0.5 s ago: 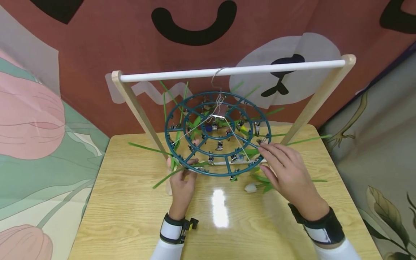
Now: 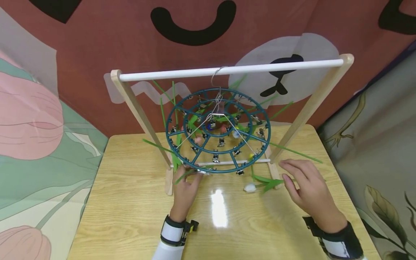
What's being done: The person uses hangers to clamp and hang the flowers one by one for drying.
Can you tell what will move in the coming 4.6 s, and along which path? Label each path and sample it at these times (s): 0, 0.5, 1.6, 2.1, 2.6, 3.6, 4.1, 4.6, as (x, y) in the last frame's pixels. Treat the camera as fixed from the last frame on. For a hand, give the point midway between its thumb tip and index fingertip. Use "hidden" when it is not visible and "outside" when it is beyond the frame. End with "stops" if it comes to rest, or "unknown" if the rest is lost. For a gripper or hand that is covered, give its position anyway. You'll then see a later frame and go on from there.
white tulip with green stem: (273, 183) (273, 183) (274, 183) (274, 183) (275, 180) (280, 177) (265, 176) (256, 174)
left hand: (201, 169) (207, 180) (226, 195) (258, 204) (273, 193) (266, 181) (262, 178) (262, 176)
right hand: (284, 169) (302, 176) (301, 180) (296, 183) (297, 179) (295, 174) (290, 182) (270, 162)

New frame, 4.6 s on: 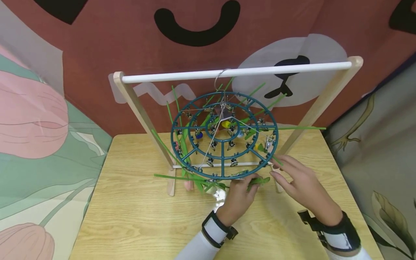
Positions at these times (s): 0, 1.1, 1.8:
white tulip with green stem: (255, 181) (246, 178) (244, 178)
right hand: (271, 166) (263, 171) (260, 180)

